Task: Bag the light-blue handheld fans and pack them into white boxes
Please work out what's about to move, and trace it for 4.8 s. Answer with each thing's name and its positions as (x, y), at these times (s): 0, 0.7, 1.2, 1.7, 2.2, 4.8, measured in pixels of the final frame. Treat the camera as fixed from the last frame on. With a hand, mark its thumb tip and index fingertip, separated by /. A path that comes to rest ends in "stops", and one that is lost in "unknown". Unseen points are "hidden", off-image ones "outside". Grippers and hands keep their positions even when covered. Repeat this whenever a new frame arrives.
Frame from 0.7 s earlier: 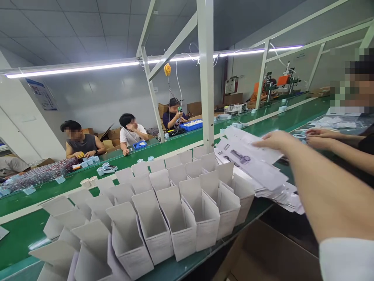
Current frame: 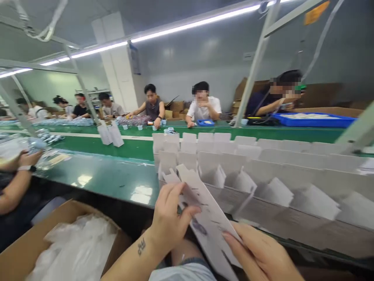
white folding box: (202, 219) (146, 226) (128, 239) (122, 232) (130, 217) hidden
left hand: (196, 206)/(189, 184) (127, 231)/(133, 232) (113, 216)/(124, 196) (107, 207)/(119, 205) (120, 213)/(125, 206) unknown

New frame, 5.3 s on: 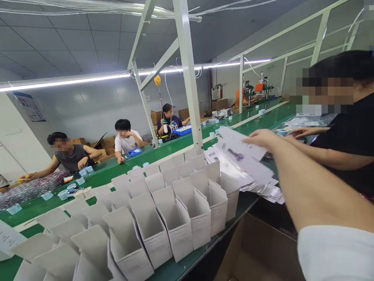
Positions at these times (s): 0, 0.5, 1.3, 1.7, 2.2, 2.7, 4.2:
white folding box: (243, 155) outside outside hidden hidden hidden hidden
right hand: (239, 132)/(249, 140) outside unknown

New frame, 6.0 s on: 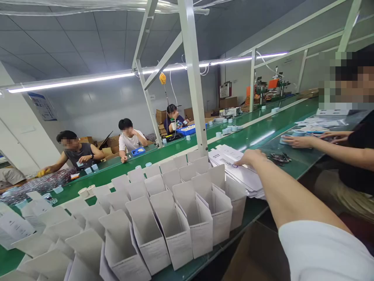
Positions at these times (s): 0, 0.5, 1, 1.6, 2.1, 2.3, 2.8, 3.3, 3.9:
white folding box: (237, 162) (214, 211) outside outside outside hidden hidden outside outside

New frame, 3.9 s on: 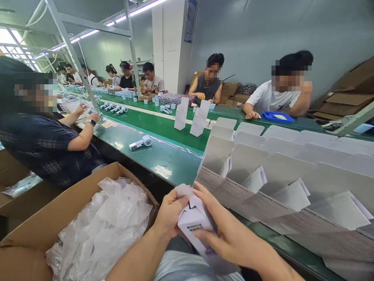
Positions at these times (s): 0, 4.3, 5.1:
open white box: (181, 114) (171, 125) (175, 149)
left hand: (193, 198)/(192, 190) (166, 118)/(161, 125) (143, 139)/(142, 135)

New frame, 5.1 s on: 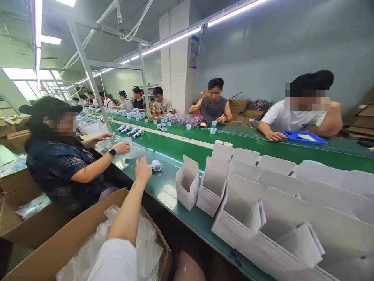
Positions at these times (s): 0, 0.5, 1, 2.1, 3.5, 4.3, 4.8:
light-blue handheld fan: (153, 166) (151, 192) (168, 253) outside (165, 272) (140, 183) (176, 164)
clear plastic bag: hidden hidden hidden outside (155, 261) (143, 182) (178, 164)
left hand: (153, 167)/(151, 162) (151, 203)/(149, 204) (135, 248)/(134, 253) (146, 274)/(147, 280) (150, 261)/(157, 251) (133, 181)/(127, 176) (173, 160)/(166, 157)

